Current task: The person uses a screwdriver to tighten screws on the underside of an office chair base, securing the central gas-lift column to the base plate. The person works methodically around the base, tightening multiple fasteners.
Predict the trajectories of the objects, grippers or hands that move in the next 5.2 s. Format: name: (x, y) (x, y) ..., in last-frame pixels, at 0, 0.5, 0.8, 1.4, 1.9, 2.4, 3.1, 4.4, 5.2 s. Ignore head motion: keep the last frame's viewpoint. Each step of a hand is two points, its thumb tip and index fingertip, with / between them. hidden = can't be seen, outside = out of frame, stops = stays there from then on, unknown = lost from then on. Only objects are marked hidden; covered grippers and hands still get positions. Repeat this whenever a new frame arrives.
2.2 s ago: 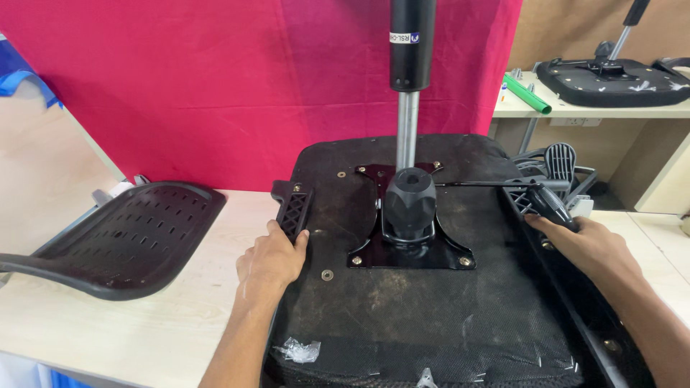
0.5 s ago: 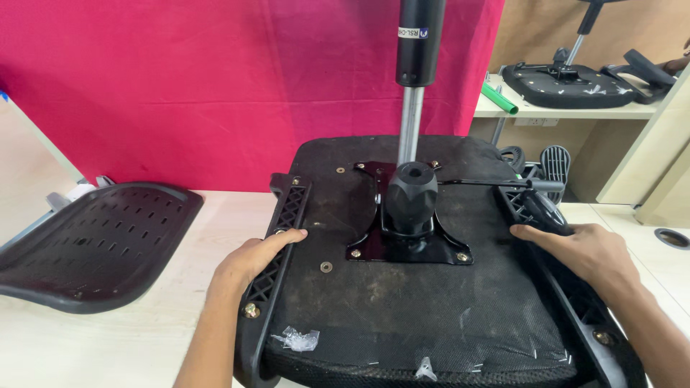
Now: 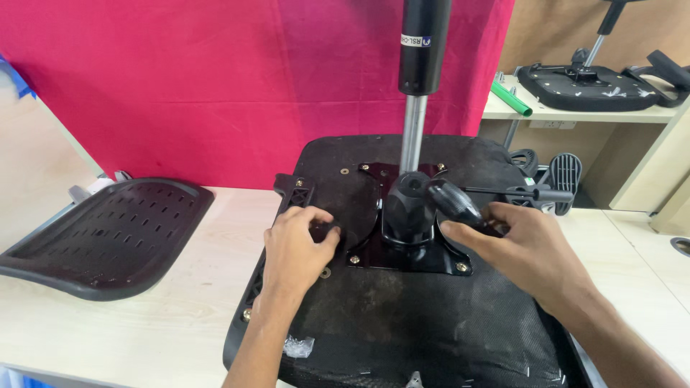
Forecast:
black-handled screwdriver: (464, 210) (367, 163) (355, 151) (346, 146) (354, 149) (351, 148) (350, 147) (357, 152) (361, 151)
left hand: (335, 231)/(326, 221) (345, 254)/(360, 245) (347, 248)/(360, 237) (353, 238)/(355, 234) (354, 242)/(353, 239) (357, 240)/(357, 237) stops
right hand: (446, 229)/(472, 247) (365, 127)/(349, 152) (357, 112)/(337, 138) (346, 113)/(331, 121) (360, 116)/(328, 134) (360, 115)/(336, 148) (372, 114)/(336, 148) (379, 114)/(347, 158) (387, 115)/(364, 165)

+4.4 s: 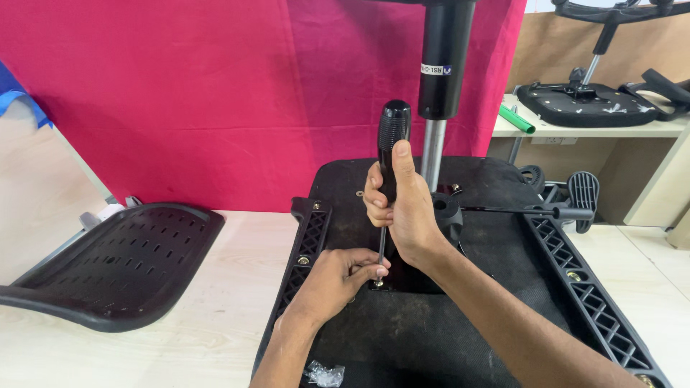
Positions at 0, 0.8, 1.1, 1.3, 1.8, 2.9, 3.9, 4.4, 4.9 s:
left hand: (387, 271)/(386, 266) (386, 271)/(386, 267) (386, 273)/(387, 270) (386, 271)/(385, 268) (385, 274)/(383, 271) (385, 273)/(382, 268) (379, 255)/(385, 258) stops
right hand: (412, 144)/(377, 187) (418, 144)/(394, 193) (420, 143)/(397, 195) (400, 142)/(368, 191) (417, 136)/(389, 186) (418, 129)/(381, 178) (371, 144)/(362, 172) (386, 136)/(382, 172) (388, 142)/(382, 163)

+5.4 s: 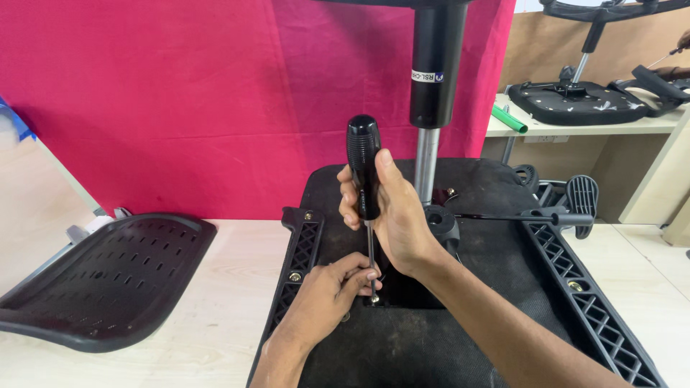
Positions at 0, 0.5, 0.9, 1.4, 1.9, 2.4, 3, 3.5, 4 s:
left hand: (372, 270)/(377, 278) (375, 275)/(377, 282) (377, 275)/(377, 283) (378, 278)/(377, 287) (379, 279)/(375, 287) (378, 275)/(376, 280) (376, 276)/(377, 281) (377, 280)/(379, 279) (375, 272)/(383, 259)
right hand: (390, 152)/(347, 182) (402, 153)/(348, 185) (377, 170)/(362, 189) (381, 178)/(351, 189) (378, 185)/(350, 193) (376, 183)/(353, 193) (389, 180)/(358, 183) (375, 192)/(355, 191) (376, 192)/(355, 189)

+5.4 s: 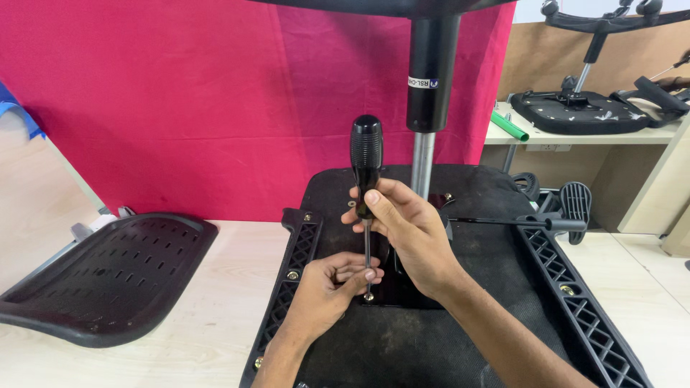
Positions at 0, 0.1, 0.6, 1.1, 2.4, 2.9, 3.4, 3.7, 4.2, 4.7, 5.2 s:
right hand: (374, 194)/(357, 189) (367, 201)/(355, 187) (361, 199)/(360, 186) (365, 199)/(352, 191) (368, 198)/(352, 196) (368, 201)/(354, 191) (368, 202)/(350, 186) (358, 208)/(350, 185) (359, 208)/(358, 191) (370, 195)/(348, 195) (367, 202)/(353, 192)

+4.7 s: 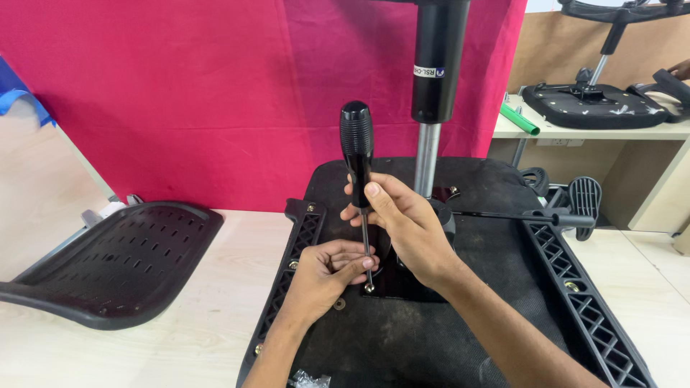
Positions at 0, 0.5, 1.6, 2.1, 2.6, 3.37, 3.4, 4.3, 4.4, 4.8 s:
black-handled screwdriver: (361, 184) (360, 187) (361, 184) (362, 184) (359, 184) (360, 185) (360, 184) (364, 184) (370, 185) (505, 201)
left hand: (368, 259)/(373, 250) (369, 264)/(376, 254) (370, 263)/(376, 257) (373, 269)/(374, 266) (370, 265)/(374, 261) (375, 270)/(371, 266) (375, 271)/(372, 266) (376, 269)/(375, 261) (378, 269)/(376, 259) (479, 292)/(481, 284)
right hand: (372, 186)/(350, 185) (368, 192)/(354, 183) (366, 196)/(351, 183) (354, 203)/(347, 180) (358, 200)/(346, 183) (367, 196)/(353, 186) (368, 196)/(353, 185) (362, 199)/(354, 188) (372, 205)/(359, 190) (494, 217)/(490, 201)

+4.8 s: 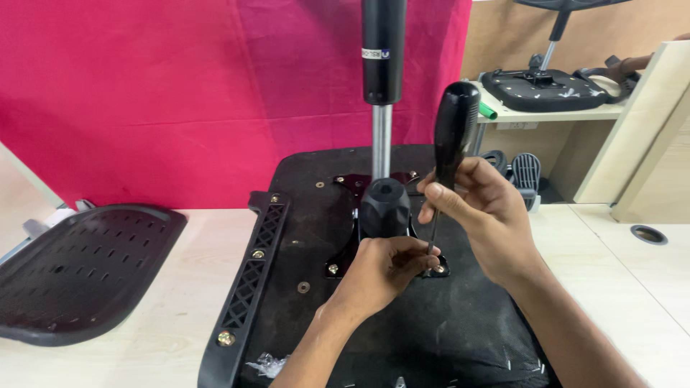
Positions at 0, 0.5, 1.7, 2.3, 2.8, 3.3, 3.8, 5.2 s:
black-handled screwdriver: (445, 172) (465, 169) (470, 167) (459, 168) (461, 164) (465, 165) (451, 160) (469, 161)
left hand: (431, 261)/(433, 254) (454, 252)/(456, 249) (454, 252)/(448, 257) (451, 252)/(446, 255) (450, 251)/(441, 261) (450, 251)/(440, 262) (451, 246)/(441, 258) (452, 247)/(446, 251)
right hand: (436, 188)/(433, 173) (452, 173)/(460, 163) (442, 158)/(457, 195) (428, 170)/(459, 193) (426, 147)/(451, 179) (431, 168)/(464, 182) (422, 155)/(454, 172) (453, 145)/(451, 157)

